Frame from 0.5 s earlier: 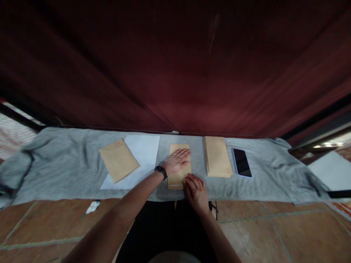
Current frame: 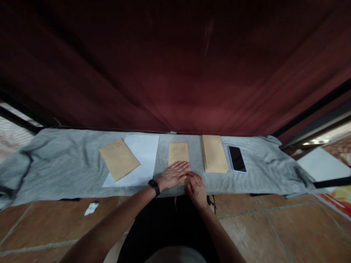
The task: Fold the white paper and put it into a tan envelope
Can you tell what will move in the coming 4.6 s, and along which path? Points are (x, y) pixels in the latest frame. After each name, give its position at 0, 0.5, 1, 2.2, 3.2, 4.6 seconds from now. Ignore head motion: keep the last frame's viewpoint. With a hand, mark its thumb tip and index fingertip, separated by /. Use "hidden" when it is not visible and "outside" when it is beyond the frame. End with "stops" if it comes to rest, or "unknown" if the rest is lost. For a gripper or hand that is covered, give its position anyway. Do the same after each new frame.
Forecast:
left hand: (186, 177)/(191, 168) (178, 194)/(183, 182) (178, 194)/(184, 181) (178, 192)/(183, 182) (178, 191)/(183, 182) (178, 184)/(179, 169)
right hand: (189, 182)/(185, 176) (184, 171)/(181, 164) (183, 150)/(184, 143) (188, 148)/(185, 144) (184, 174)/(181, 162) (186, 186)/(182, 179)

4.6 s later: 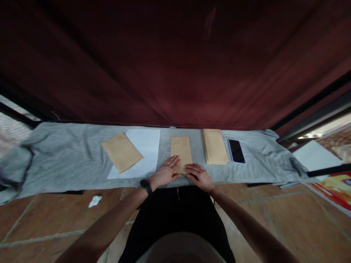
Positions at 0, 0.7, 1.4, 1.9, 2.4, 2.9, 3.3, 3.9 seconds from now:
left hand: (181, 175)/(181, 161) (174, 174)/(179, 168) (181, 159)/(184, 152) (187, 151)/(189, 145) (189, 160)/(192, 153) (183, 177)/(188, 168) (178, 177)/(181, 173) (177, 177)/(181, 173)
right hand: (189, 177)/(184, 170) (190, 175)/(185, 170) (190, 175)/(184, 170) (189, 175)/(184, 170) (190, 176)/(184, 171) (191, 179)/(185, 173) (189, 177)/(185, 173) (185, 167)/(180, 164)

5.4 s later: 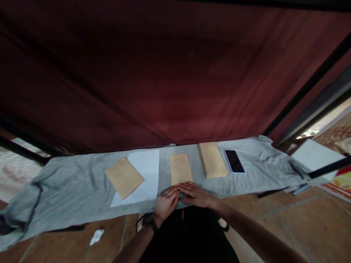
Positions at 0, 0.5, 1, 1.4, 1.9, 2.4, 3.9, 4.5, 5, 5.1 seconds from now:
tan paper envelope: (181, 172) (182, 172) (182, 172) (182, 171) (181, 172) (182, 171) (180, 170) (182, 167) (184, 166) (185, 164)
left hand: (178, 196)/(183, 191) (178, 196)/(182, 192) (188, 169)/(189, 161) (189, 175)/(191, 165) (187, 194)/(190, 183) (180, 200)/(184, 192) (178, 196)/(182, 196) (178, 186)/(181, 189) (182, 190)/(185, 186) (183, 187)/(181, 177)
right hand: (184, 200)/(177, 189) (191, 195)/(185, 192) (192, 197)/(185, 192) (190, 199)/(185, 192) (190, 198)/(185, 192) (190, 191)/(185, 190) (178, 190)/(173, 185) (196, 182)/(191, 183) (191, 180)/(191, 185) (193, 177)/(191, 182)

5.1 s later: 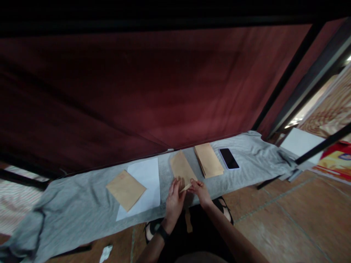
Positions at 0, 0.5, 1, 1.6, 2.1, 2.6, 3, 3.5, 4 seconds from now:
tan paper envelope: (183, 169) (179, 175) (176, 177) stops
left hand: (183, 191)/(180, 182) (183, 191)/(178, 185) (176, 201)/(175, 190) (174, 195)/(174, 195) (174, 195)/(174, 196) (171, 196)/(173, 191) (194, 193)/(193, 182) (179, 190)/(174, 181) (174, 192)/(168, 185)
right hand: (191, 181)/(190, 185) (191, 184)/(190, 185) (190, 197)/(186, 194) (189, 190)/(188, 191) (180, 206)/(177, 194) (190, 202)/(186, 192) (191, 205)/(185, 195) (190, 202)/(186, 192) (189, 200)/(186, 191)

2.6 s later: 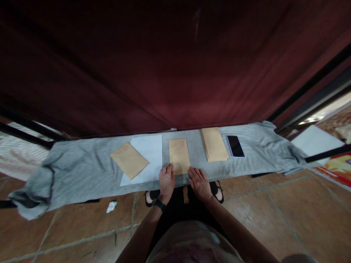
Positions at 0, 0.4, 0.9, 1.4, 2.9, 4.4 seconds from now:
left hand: (172, 172)/(174, 168) (195, 173)/(195, 163) (181, 168)/(177, 159) (175, 169)/(171, 162) (178, 170)/(177, 162) (188, 156)/(188, 147)
right hand: (190, 180)/(187, 171) (191, 182)/(186, 173) (191, 180)/(188, 171) (190, 178)/(187, 170) (191, 173)/(187, 172) (188, 179)/(186, 169)

